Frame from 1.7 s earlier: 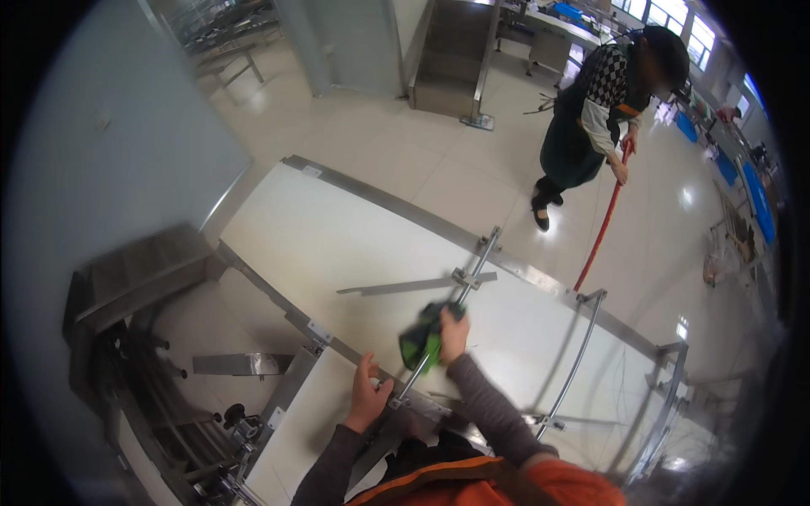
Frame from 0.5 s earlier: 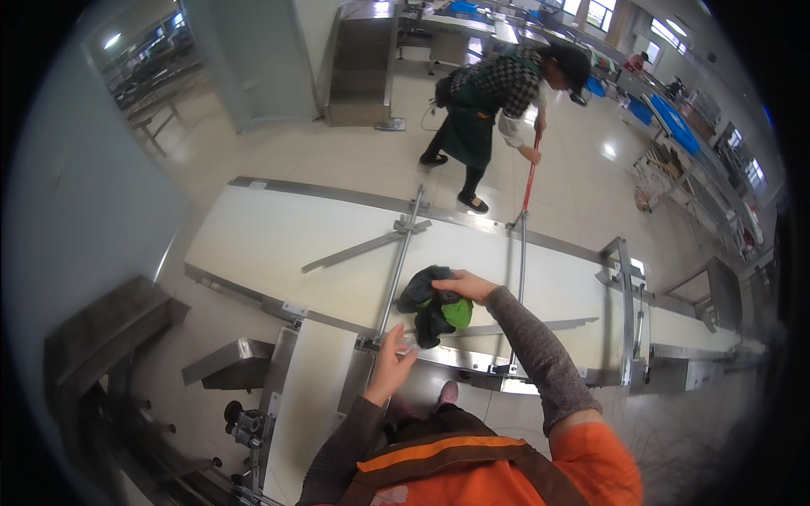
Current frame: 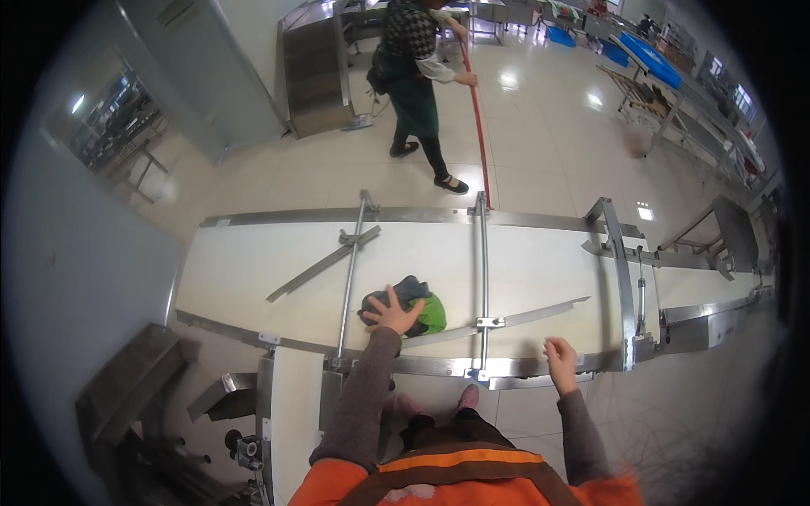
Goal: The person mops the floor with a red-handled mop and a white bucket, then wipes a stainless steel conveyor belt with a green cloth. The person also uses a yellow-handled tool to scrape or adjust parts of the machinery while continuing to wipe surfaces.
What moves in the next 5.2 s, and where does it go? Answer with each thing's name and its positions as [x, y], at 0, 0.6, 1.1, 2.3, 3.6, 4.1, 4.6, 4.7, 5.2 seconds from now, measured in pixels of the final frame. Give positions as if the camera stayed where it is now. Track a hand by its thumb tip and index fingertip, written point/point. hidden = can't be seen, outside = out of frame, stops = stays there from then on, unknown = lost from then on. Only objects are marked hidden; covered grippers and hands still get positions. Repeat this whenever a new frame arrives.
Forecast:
green and dark gray cloth: [408, 309] [449, 318] [425, 303] [466, 286] [425, 217] [456, 237] [543, 233] [541, 242] [476, 301]
left hand: [423, 306]/[387, 291] [455, 326]/[455, 316] [413, 311]/[417, 295] [477, 324]/[466, 312] [474, 331]/[471, 331] [466, 332]/[464, 333] [471, 328]/[471, 326] [471, 327]/[471, 325] [471, 321]/[470, 321]
right hand: [546, 345]/[544, 343] [557, 361]/[555, 360] [557, 362]/[556, 361] [472, 309]/[459, 285] [426, 237]/[416, 219] [473, 250]/[464, 244] [548, 264]/[549, 249] [542, 279]/[541, 265] [510, 319]/[500, 318]

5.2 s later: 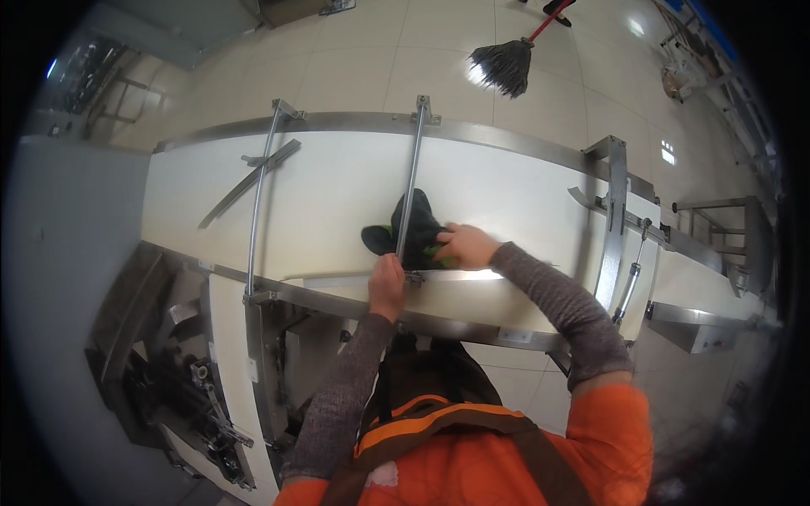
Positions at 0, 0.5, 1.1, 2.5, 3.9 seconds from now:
green and dark gray cloth: [413, 234] [518, 286] [451, 309] [377, 297] [326, 310]
left hand: [397, 262]/[397, 261] [403, 257]/[399, 259] [349, 339]/[342, 329] [386, 307]/[386, 290] [326, 320]/[319, 312]
right hand: [452, 264]/[440, 260] [532, 308]/[522, 299] [448, 311]/[452, 286] [439, 314]/[433, 300] [467, 359]/[464, 355]

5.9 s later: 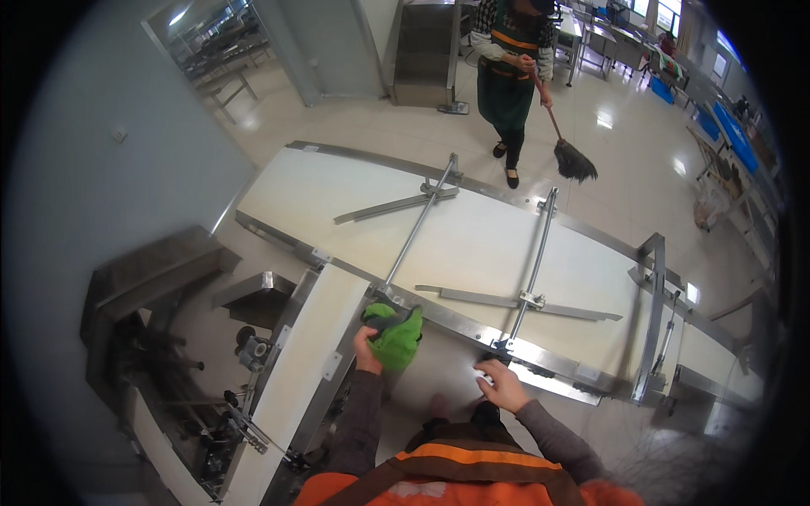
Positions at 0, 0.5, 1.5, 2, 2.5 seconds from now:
green and dark gray cloth: [395, 334] [418, 353] [449, 280] [416, 283] [422, 303]
left hand: [373, 329]/[385, 319] [394, 354]/[400, 332] [387, 382]/[390, 381] [402, 390]/[406, 387] [393, 398]/[397, 397]
right hand: [480, 379]/[478, 367] [448, 326]/[428, 332] [443, 290]/[452, 286] [410, 305]/[412, 297] [417, 324]/[413, 323]

